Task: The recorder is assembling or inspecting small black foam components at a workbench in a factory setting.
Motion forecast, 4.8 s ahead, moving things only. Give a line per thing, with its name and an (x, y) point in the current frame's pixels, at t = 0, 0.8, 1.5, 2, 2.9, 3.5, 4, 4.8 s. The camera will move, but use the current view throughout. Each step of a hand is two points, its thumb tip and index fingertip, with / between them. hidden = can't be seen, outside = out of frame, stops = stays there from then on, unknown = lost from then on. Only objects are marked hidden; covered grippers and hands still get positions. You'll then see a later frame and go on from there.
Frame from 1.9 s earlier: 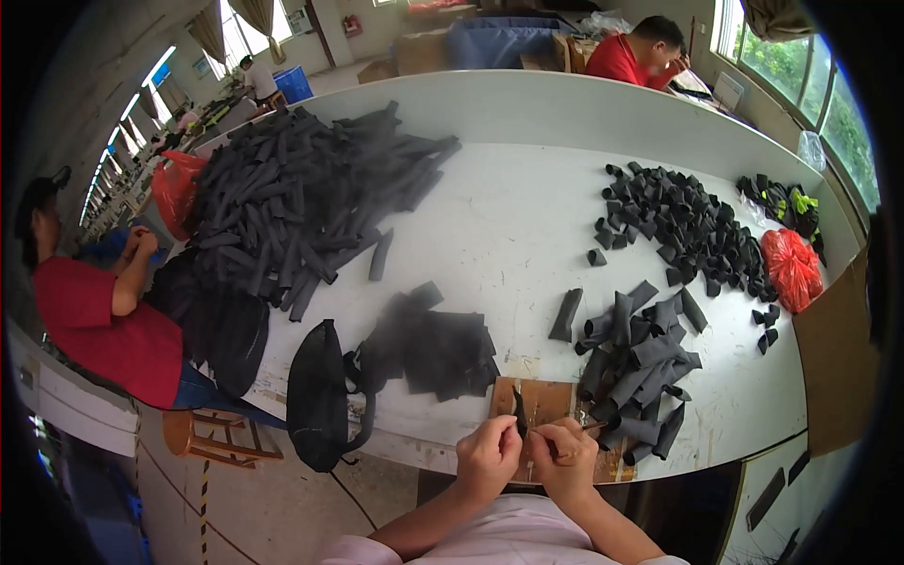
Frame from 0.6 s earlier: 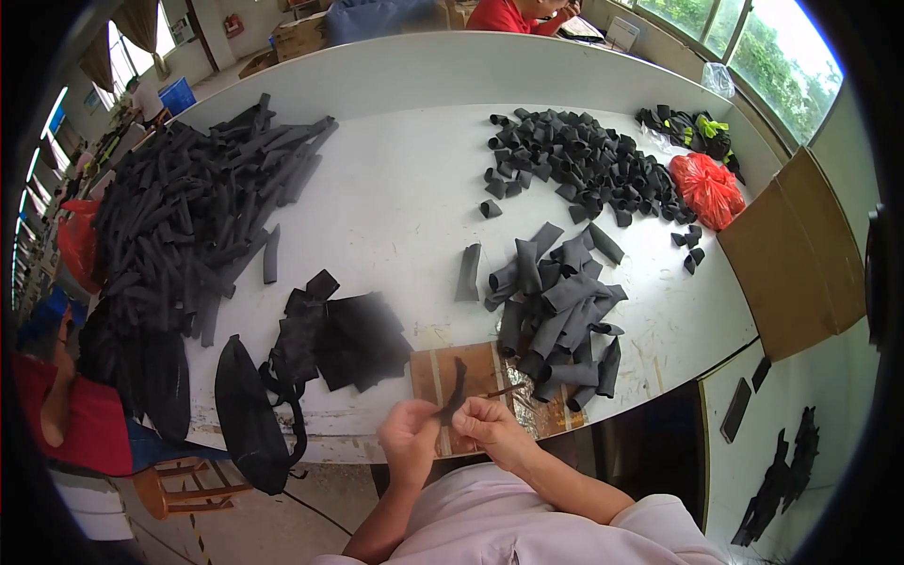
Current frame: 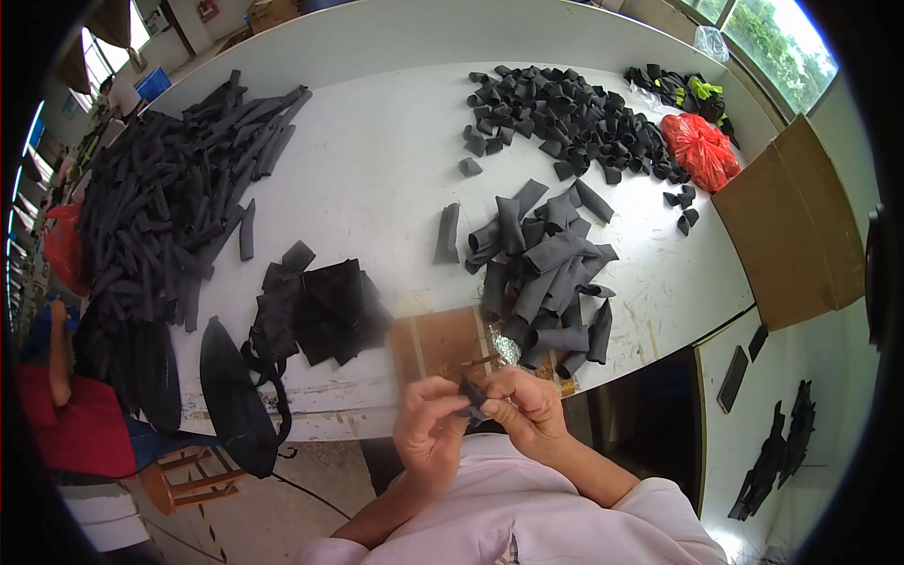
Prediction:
black foam sleeve: (473, 400) (474, 363) (481, 371) (467, 360) (474, 370) (539, 228) stops
black foam sleeve: hidden hidden hidden hidden hidden (325, 298) (434, 398) (454, 432)
left hand: (463, 400)/(457, 393) (453, 357)/(475, 329) (483, 367)/(467, 329) (480, 373)/(476, 356) (457, 368)/(472, 367) (347, 314)/(341, 309) (390, 397)/(405, 380) (438, 423)/(438, 421)
right hand: (481, 408)/(490, 404) (493, 350)/(496, 365) (485, 343)/(485, 355) (484, 375)/(494, 364) (482, 377)/(502, 374) (500, 378)/(494, 399) (441, 404)/(447, 403) (463, 439)/(466, 426)

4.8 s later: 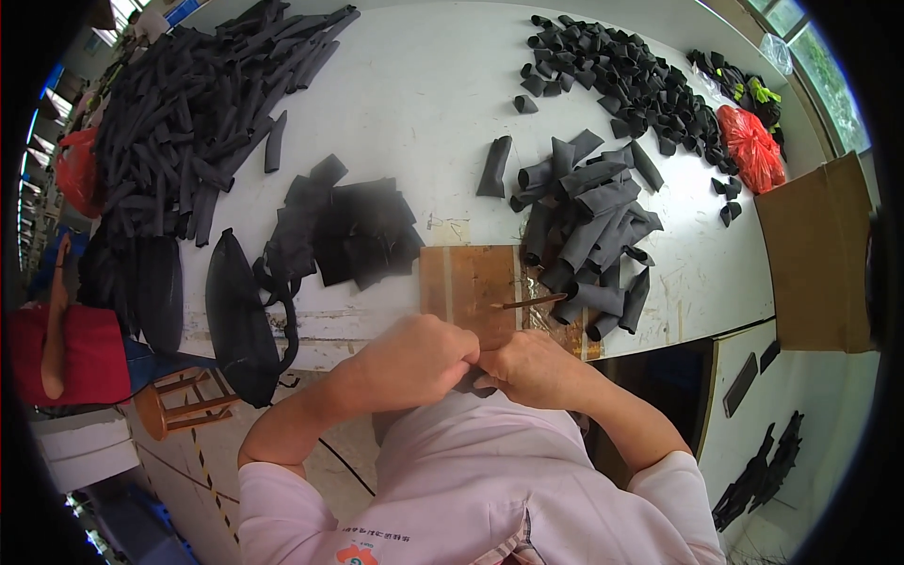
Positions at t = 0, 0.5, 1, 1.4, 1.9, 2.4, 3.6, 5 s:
black foam sleeve: (476, 379) (471, 352) (458, 321) (469, 324) (520, 356) (536, 362) (479, 300) (682, 233)
left hand: (463, 365)/(462, 363) (468, 355)/(464, 356) (458, 364)/(453, 342) (464, 351)/(458, 328) (508, 349)/(509, 334) (525, 343)/(573, 311) (489, 314)/(482, 297) (401, 217)/(397, 204)
right hand: (483, 388)/(488, 373) (470, 366)/(476, 344) (473, 347)/(475, 348) (486, 339)/(486, 351) (525, 350)/(534, 344) (571, 303)/(554, 326) (521, 332)/(537, 315) (639, 261)/(610, 305)

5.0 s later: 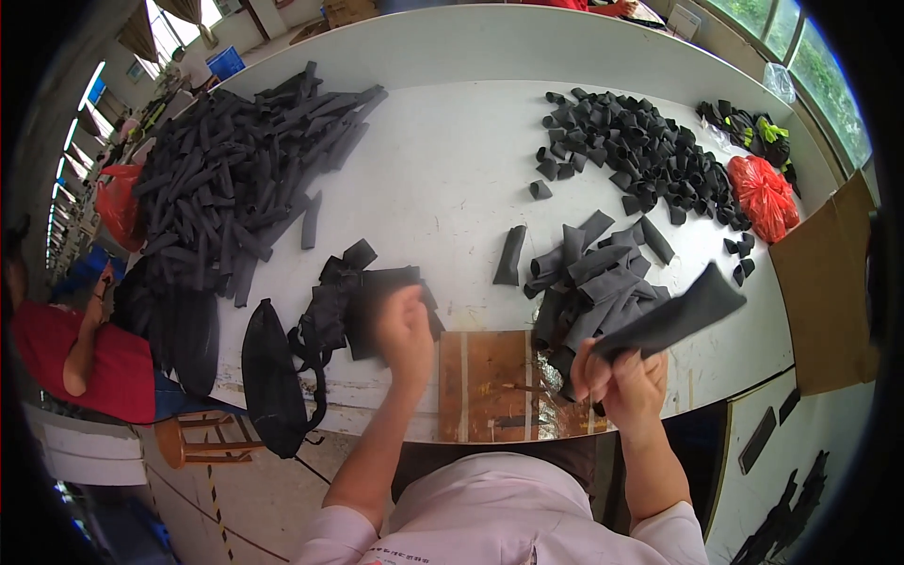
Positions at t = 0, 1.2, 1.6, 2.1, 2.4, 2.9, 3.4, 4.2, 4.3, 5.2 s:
black foam sleeve: (671, 316) (666, 271) stops
black foam sleeve: (394, 288) (485, 404) (487, 402) (491, 404) (487, 405) (476, 417) (449, 389) (495, 431) (493, 452) (513, 431)
left hand: (422, 304)/(418, 292) (453, 401)/(458, 397) (459, 408)/(461, 401) (461, 411)/(467, 405) (459, 414)/(463, 409) (461, 414)/(463, 412) (459, 412)/(454, 404) (473, 457)/(484, 420) (476, 478)/(493, 433) (512, 428)/(505, 420)
right hand: (622, 351)/(599, 390) (502, 424)/(512, 417) (508, 424)/(513, 408) (507, 428)/(510, 403) (507, 427)/(507, 407) (484, 439)/(490, 413) (481, 414)/(482, 405) (497, 441)/(500, 451) (496, 458)/(499, 466) (515, 436)/(524, 433)

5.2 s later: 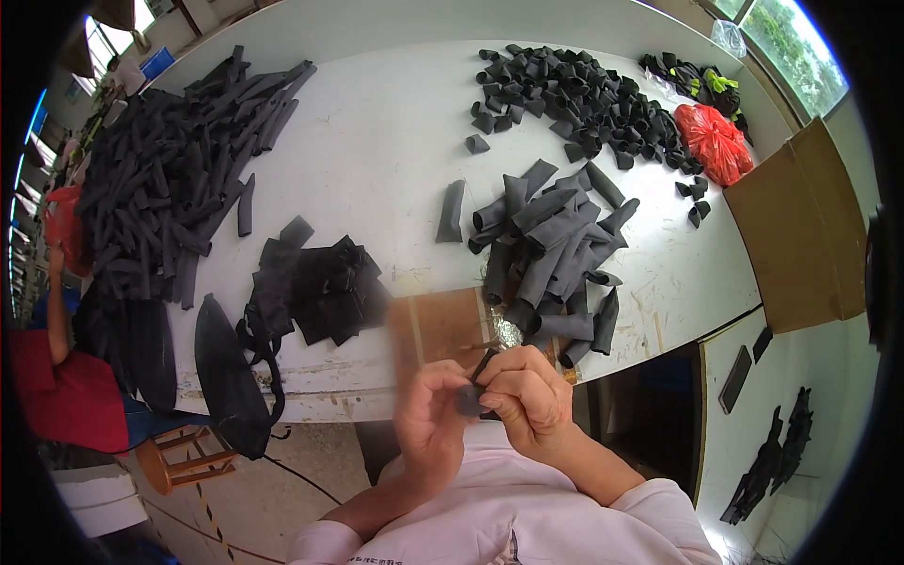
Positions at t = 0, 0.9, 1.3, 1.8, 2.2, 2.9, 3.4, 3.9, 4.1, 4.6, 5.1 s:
black foam sleeve: (475, 393) (464, 322) (515, 363) (463, 351) (499, 346) (467, 336) (488, 346) (481, 347) (502, 350) (481, 350) (478, 351)
left hand: (473, 390)/(465, 382) (437, 310)/(453, 285) (487, 357)/(479, 311) (432, 334)/(460, 306) (494, 354)/(484, 337) (465, 337)/(455, 338) (481, 346)/(466, 343) (503, 353)/(497, 336) (523, 354)/(513, 345) (453, 355)/(460, 341) (453, 343)/(464, 343)
right hand: (477, 398)/(487, 394) (491, 309)/(496, 330) (491, 313)/(492, 334) (480, 313)/(483, 338) (502, 341)/(508, 330) (482, 358)/(504, 346) (475, 360)/(483, 354) (477, 369)/(496, 350) (478, 372)/(483, 353) (491, 368)/(505, 351) (488, 374)/(502, 363)

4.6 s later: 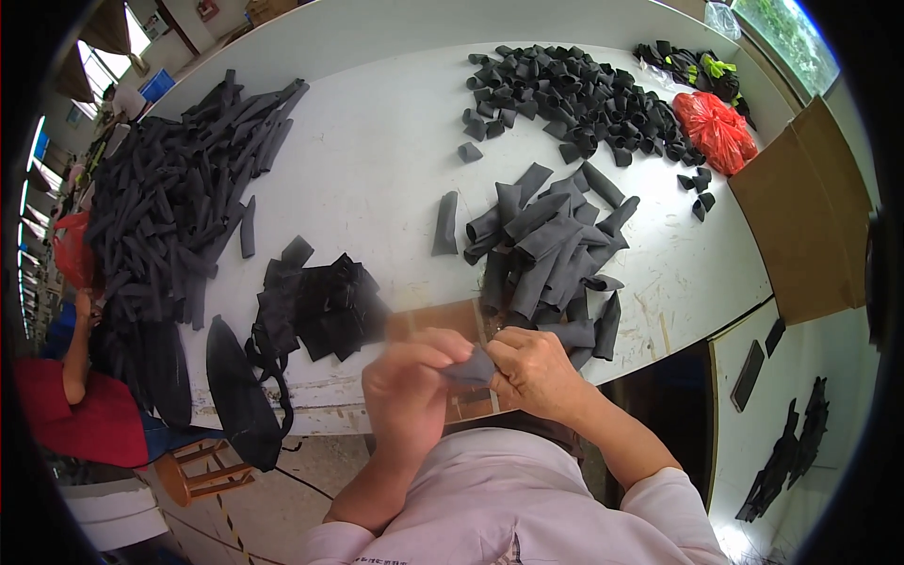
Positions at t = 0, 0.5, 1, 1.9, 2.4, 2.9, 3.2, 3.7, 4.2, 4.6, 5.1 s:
black foam sleeve: hidden (266, 278) (279, 278) (430, 396) (434, 392) (429, 397) (427, 394) (408, 394) (377, 382) (404, 409) (397, 465)
left hand: (434, 377)/(442, 362) (440, 362)/(452, 361) (294, 251)/(284, 249) (424, 385)/(433, 378) (437, 386)/(439, 384) (424, 388)/(432, 382) (430, 392)/(435, 384) (448, 392)/(446, 391) (427, 377)/(425, 371) (426, 386)/(420, 370) (426, 445)/(434, 410)
right hand: (487, 382)/(500, 365) (486, 387)/(498, 376) (581, 302)/(550, 331) (482, 402)/(481, 390) (486, 399)/(490, 393) (485, 402)/(488, 397) (483, 400)/(487, 397) (445, 428)/(456, 384) (450, 387)/(445, 377) (438, 380)/(443, 388) (445, 410)/(448, 415)

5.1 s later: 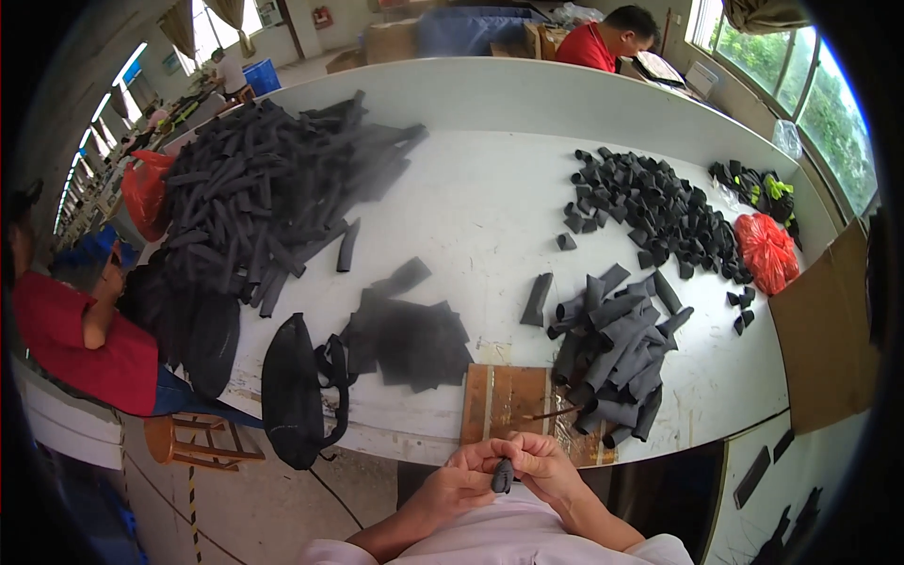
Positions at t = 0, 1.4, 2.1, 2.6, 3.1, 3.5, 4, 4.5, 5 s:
black foam sleeve: (503, 476) (544, 417) (549, 411) (569, 424) (548, 417) (663, 326) hidden hidden hidden
black foam sleeve: (403, 278) (403, 278) (403, 278) (403, 278) (403, 278) (408, 276) (481, 393) (542, 475) (526, 450)
left hand: (493, 478)/(506, 450) (532, 400)/(540, 385) (563, 419)/(561, 404) (581, 425)/(583, 413) (538, 406)/(543, 404) (407, 280)/(394, 269) (485, 387)/(484, 373) (523, 453)/(531, 443) (511, 451)/(516, 447)
right hand: (513, 453)/(512, 458) (560, 402)/(556, 416) (545, 436)/(555, 420) (551, 429)/(553, 418) (536, 430)/(558, 430) (652, 355)/(615, 381) (524, 459)/(531, 451) (551, 466)/(557, 463) (538, 454)/(554, 433)

